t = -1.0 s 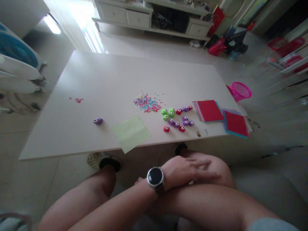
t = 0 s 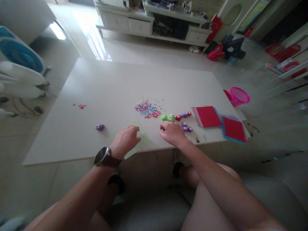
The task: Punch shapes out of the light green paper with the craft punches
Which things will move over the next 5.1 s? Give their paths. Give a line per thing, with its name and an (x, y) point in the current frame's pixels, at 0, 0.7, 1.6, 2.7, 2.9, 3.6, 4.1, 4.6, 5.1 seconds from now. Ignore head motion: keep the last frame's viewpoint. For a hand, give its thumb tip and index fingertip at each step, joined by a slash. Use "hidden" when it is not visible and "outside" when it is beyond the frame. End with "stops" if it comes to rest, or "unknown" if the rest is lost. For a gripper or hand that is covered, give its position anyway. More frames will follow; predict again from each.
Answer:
purple craft punch: (185, 129) (185, 129) (185, 129) (185, 129) (185, 129) (185, 129) (185, 129) (183, 127) (176, 128)
red craft punch: (166, 135) (166, 135) (163, 130) stops
left hand: (138, 137)/(138, 133) (141, 143)/(141, 128) (143, 145)/(142, 128) (141, 149)/(143, 129) (141, 148)/(142, 126) (142, 151)/(143, 130) (146, 136)/(149, 126) (142, 157)/(143, 153) (143, 152)/(145, 143)
right hand: (162, 131)/(161, 131) (168, 132)/(167, 130) (167, 128)/(162, 125) (173, 127)/(170, 123) (170, 122)/(169, 120) (195, 122)/(193, 118) (188, 127)/(184, 124) (183, 128)/(182, 126) (174, 128)/(175, 126)

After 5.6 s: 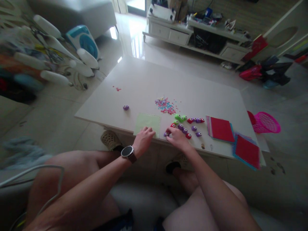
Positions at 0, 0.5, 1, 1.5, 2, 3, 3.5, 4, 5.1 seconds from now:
left hand: (150, 137)/(154, 137) (154, 135)/(155, 139) (154, 135)/(155, 139) (154, 135)/(155, 139) (155, 135)/(156, 139) (154, 136)/(155, 139) (153, 139)/(157, 140) (153, 139)/(157, 141) (154, 141)/(164, 136)

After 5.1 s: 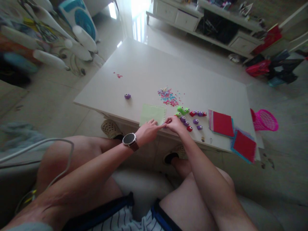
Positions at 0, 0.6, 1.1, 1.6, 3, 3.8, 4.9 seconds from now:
purple craft punch: (165, 126) (169, 123) (175, 123) (171, 123) (171, 127) stops
left hand: (155, 131)/(165, 127) (153, 130)/(162, 120) (153, 129)/(158, 119) (154, 130)/(158, 121) (153, 132)/(156, 128) stops
right hand: (164, 126)/(164, 126) (167, 124)/(168, 121) (175, 124)/(174, 123) (172, 126)/(166, 119) (170, 128)/(170, 126) stops

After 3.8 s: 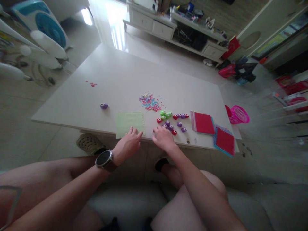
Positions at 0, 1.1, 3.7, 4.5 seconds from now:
right hand: (154, 135)/(154, 133) (153, 135)/(154, 134) (164, 125)/(164, 120) (166, 124)/(165, 123)

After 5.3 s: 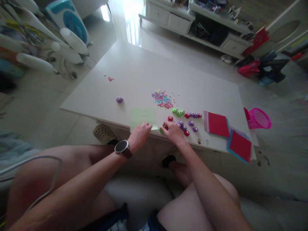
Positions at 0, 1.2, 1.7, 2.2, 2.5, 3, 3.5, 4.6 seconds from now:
green craft punch: (161, 130) (160, 129) (159, 129) (156, 129) (155, 129) (156, 128) (162, 125) (168, 124)
left hand: (146, 130)/(149, 132) (148, 131)/(151, 132) (148, 131)/(151, 133) (147, 131)/(151, 133) (147, 131)/(154, 129) (147, 133)/(157, 127) (147, 133)/(156, 125) (148, 136)/(155, 131)
right hand: (162, 128)/(163, 129) (159, 129)/(160, 128) (160, 129)/(160, 129) (158, 128)/(158, 128) (157, 128)/(157, 128) (157, 128)/(158, 127) (162, 124)/(162, 124) (168, 127)/(163, 118)

